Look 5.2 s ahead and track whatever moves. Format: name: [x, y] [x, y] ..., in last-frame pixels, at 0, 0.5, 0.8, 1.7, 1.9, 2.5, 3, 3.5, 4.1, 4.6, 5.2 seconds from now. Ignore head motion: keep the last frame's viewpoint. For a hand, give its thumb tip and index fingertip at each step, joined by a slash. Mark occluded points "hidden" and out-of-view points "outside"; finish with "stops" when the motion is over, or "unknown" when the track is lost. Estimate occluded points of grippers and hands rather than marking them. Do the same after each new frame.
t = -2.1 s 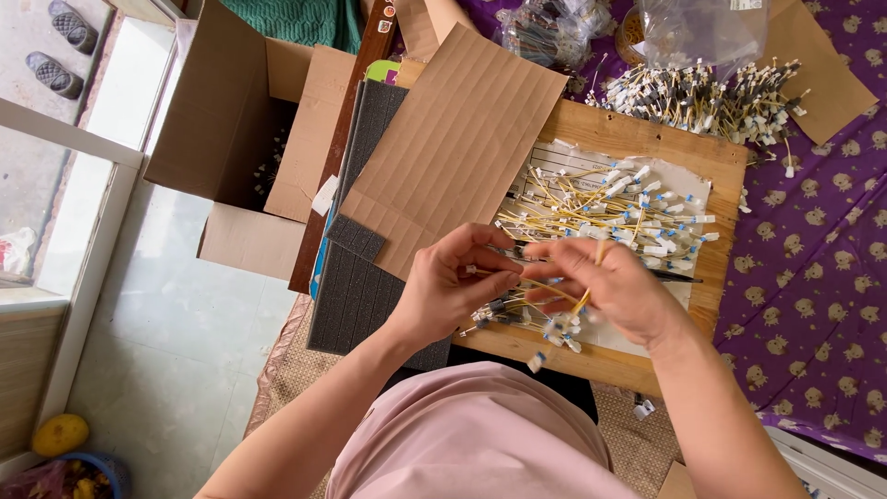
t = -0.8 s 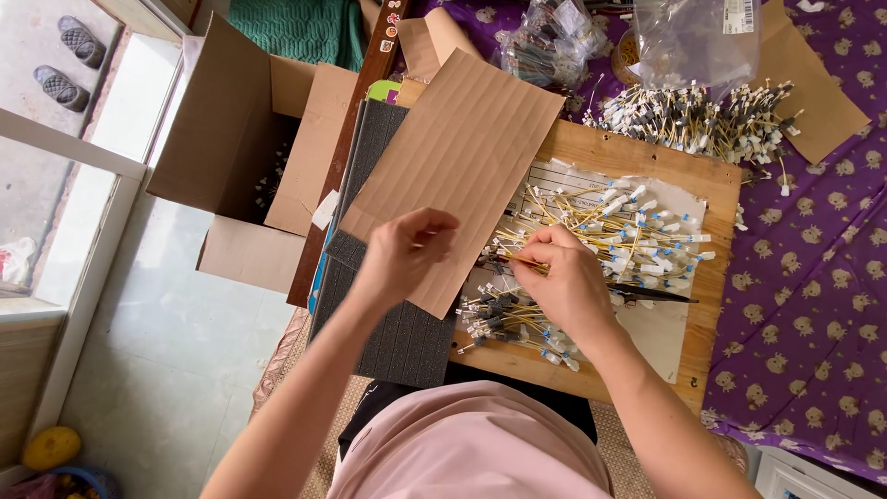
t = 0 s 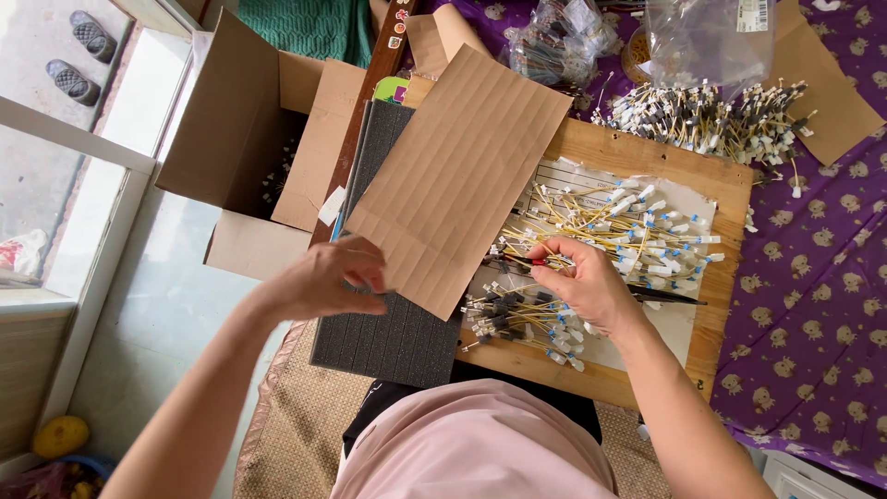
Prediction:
yellow wire with white connectors: [532, 262] [532, 262] [533, 262] [533, 261] [533, 260] [544, 266] [546, 271] [545, 284] [514, 342] stops
yellow wire with white connectors: hidden hidden hidden hidden hidden hidden hidden hidden [531, 257] [511, 257] [525, 256]
small gray foam piece: [366, 286] [507, 280] [520, 275] [519, 265] [520, 264] [532, 248] [530, 268] [528, 283] hidden hidden hidden
left hand: [387, 308]/[380, 292] [505, 287]/[496, 277] [515, 278]/[507, 275] [516, 272]/[504, 272] [521, 261]/[507, 268] [477, 226]/[531, 250] [524, 276]/[523, 252] [532, 303]/[527, 231] [396, 249]/[416, 240] [383, 282]/[364, 285] [517, 283]/[508, 277]
right hand: [537, 276]/[532, 260] [536, 273]/[538, 258] [538, 272]/[539, 258] [539, 273]/[540, 259] [539, 272]/[538, 258] [546, 274]/[551, 271] [547, 280]/[551, 278] [546, 286]/[549, 287] [550, 261]/[538, 248] [521, 262]/[513, 252] [537, 265]/[528, 237]

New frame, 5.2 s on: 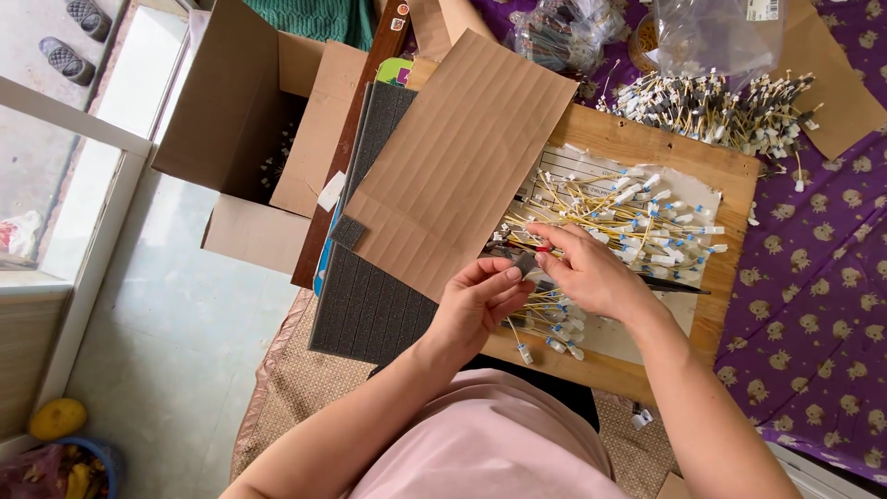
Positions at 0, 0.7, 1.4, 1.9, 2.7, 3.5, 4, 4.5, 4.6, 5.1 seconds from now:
yellow wire with white connectors: [527, 245] [537, 247] [537, 275] [534, 286] hidden hidden hidden hidden hidden hidden
yellow wire with white connectors: hidden hidden hidden hidden [552, 188] [523, 232] [517, 247] [528, 248] stops
small gray foam piece: [524, 262] [526, 251] [523, 269] [521, 285] hidden hidden hidden hidden hidden hidden
small gray foam piece: hidden hidden hidden hidden [347, 229] [363, 240] [375, 247] [521, 262] [520, 259] [520, 254]
left hand: [519, 272]/[510, 267] [513, 255]/[510, 267] [506, 252]/[514, 248] [528, 302]/[528, 230] [334, 228]/[357, 206] [341, 251]/[356, 242] [365, 273]/[364, 254] [513, 273]/[506, 270] [515, 268]/[507, 268] [522, 251]/[504, 256]
right hand: [539, 255]/[530, 226] [544, 245]/[542, 248] [541, 280]/[540, 280] [531, 286]/[534, 295] [558, 190]/[556, 195] [533, 238]/[521, 232] [527, 255]/[520, 248] [536, 259]/[532, 250] [535, 259]/[532, 250] [543, 257]/[535, 246]

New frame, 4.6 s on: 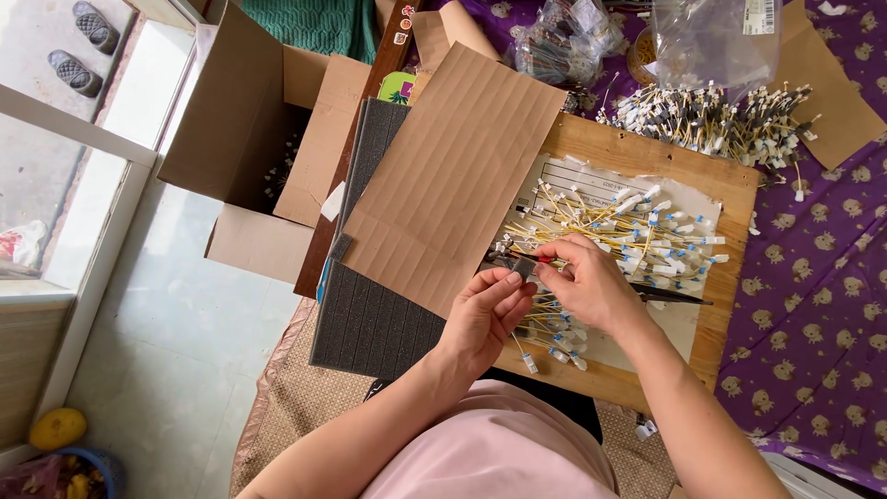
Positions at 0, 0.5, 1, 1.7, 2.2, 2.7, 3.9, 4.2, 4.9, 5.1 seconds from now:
yellow wire with white connectors: [532, 256] [534, 257] [544, 281] [542, 282] [542, 303] hidden hidden hidden hidden hidden
yellow wire with white connectors: hidden hidden hidden hidden hidden [581, 224] [538, 256] stops
small gray foam piece: [523, 268] [523, 262] [531, 288] [530, 279] hidden hidden hidden hidden hidden hidden
small gray foam piece: [341, 247] [341, 247] [341, 247] [341, 247] [341, 247] hidden hidden hidden [490, 270] [527, 266]
left hand: [518, 276]/[510, 276] [525, 259]/[507, 264] [527, 291]/[528, 268] [529, 297]/[524, 228] [543, 316]/[550, 279] [370, 244]/[391, 222] [346, 269]/[335, 259] [345, 279]/[324, 265] [483, 288]/[476, 245] [524, 276]/[517, 275]
right hand: [538, 267]/[535, 259] [546, 265]/[538, 254] [547, 278]/[549, 285] [546, 291]/[547, 297] [537, 311]/[538, 311] [593, 231]/[597, 244] [552, 263]/[545, 263] [545, 259]/[539, 259] [541, 266]/[535, 260] [541, 266]/[537, 261]

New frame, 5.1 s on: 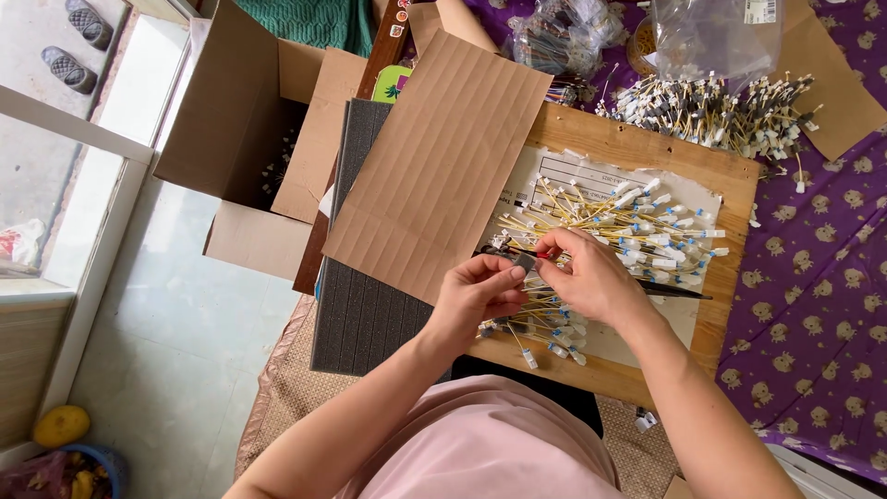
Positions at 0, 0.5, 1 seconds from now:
yellow wire with white connectors: [534, 254] [536, 253] [539, 278]
small gray foam piece: [524, 262] [525, 257] [531, 292]
left hand: [521, 272]/[514, 271] [530, 257]/[516, 267] [526, 284]/[532, 268]
right hand: [538, 262]/[534, 256] [542, 259]/[539, 252] [546, 275]/[543, 279]

